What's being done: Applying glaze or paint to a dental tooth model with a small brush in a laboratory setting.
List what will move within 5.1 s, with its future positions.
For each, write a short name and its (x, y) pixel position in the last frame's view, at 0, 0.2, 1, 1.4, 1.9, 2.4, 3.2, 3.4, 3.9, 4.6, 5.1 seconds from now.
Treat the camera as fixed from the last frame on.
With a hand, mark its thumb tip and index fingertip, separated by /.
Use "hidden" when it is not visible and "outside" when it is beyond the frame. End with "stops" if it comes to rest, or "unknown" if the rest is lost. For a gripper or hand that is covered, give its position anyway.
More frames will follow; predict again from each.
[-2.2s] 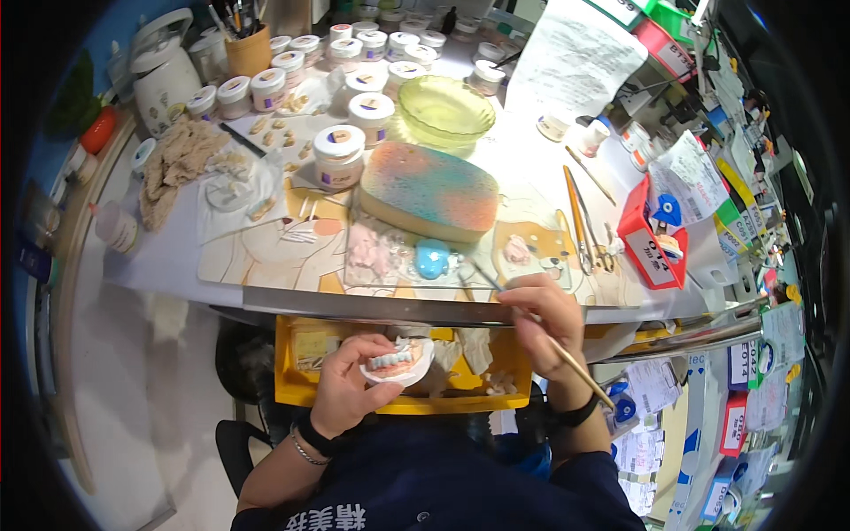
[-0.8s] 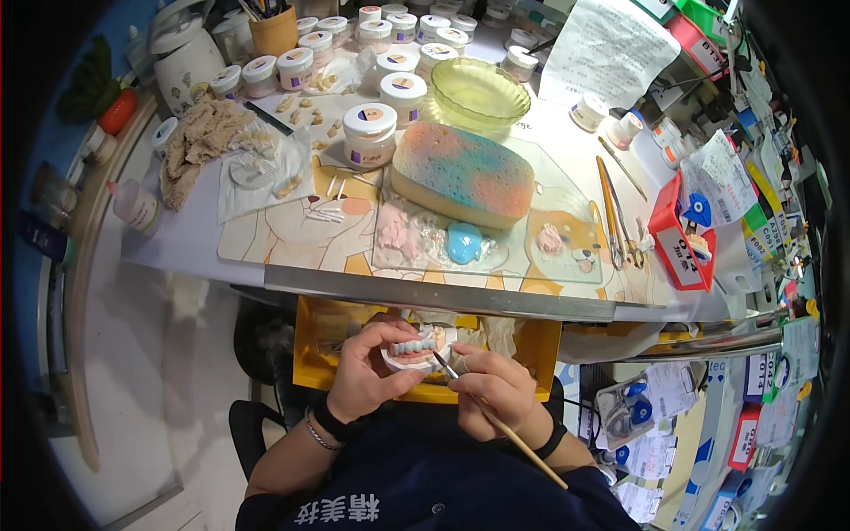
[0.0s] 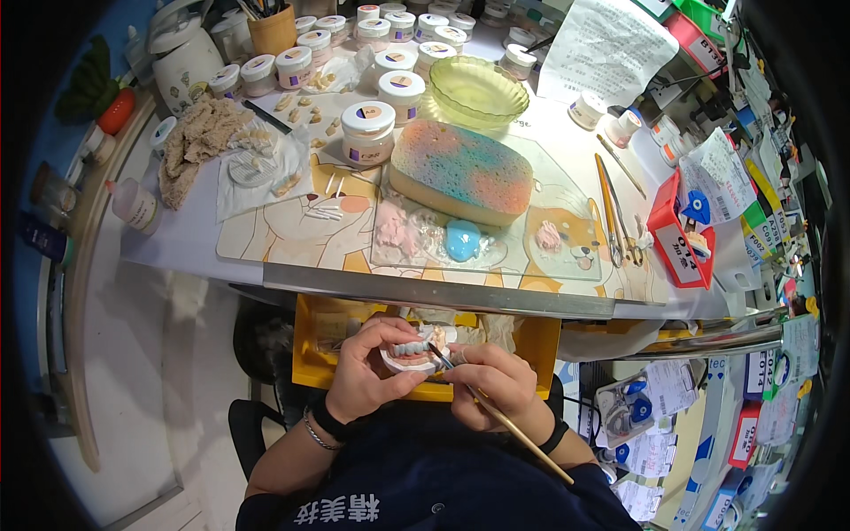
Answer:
white dental tooth model: (416, 350) (416, 351) (419, 351) (418, 351) (418, 351) (418, 351) (420, 350) (419, 359) (420, 370) (412, 362) (423, 360)
small wooden-handled brush: (501, 417) (507, 416) (506, 419) (508, 418) (508, 416) (509, 417) (511, 409) (492, 378) (496, 388) (579, 99) (568, 326)
left hand: (420, 378)/(416, 344) (422, 379)/(417, 345) (425, 380)/(418, 344) (424, 379)/(417, 343) (424, 380)/(417, 344) (424, 380)/(417, 344) (424, 381)/(416, 344) (422, 391)/(417, 351) (411, 407)/(418, 358) (406, 398)/(405, 359) (416, 396)/(415, 358)
right hand: (461, 382)/(451, 377) (460, 382)/(453, 374) (459, 386)/(451, 375) (458, 383)/(457, 372) (462, 380)/(455, 373) (466, 380)/(457, 377) (454, 375)/(451, 356) (452, 371)/(450, 334) (454, 375)/(445, 345) (545, 101)/(545, 104) (541, 294)/(529, 282)

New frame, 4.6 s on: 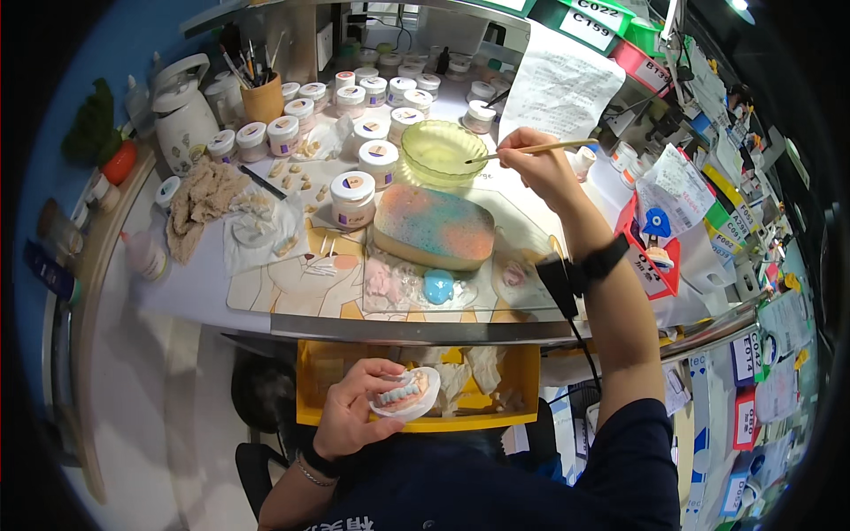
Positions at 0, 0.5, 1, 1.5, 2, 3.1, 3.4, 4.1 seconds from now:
small wooden-handled brush: (531, 149) (538, 348) (538, 331) (536, 345) (496, 435) (502, 431) (501, 430) (492, 440)
left hand: (402, 425)/(398, 391) (411, 423)/(407, 390) (408, 421)/(406, 388) (412, 417)/(408, 385) (415, 411)/(411, 379) stops
right hand: (502, 154)/(502, 157) (511, 324)/(499, 315) (500, 312)/(495, 305) (506, 326)/(496, 317) (453, 416)/(447, 409) (459, 408)/(450, 402) (453, 409)/(447, 399) (447, 411)/(444, 399)

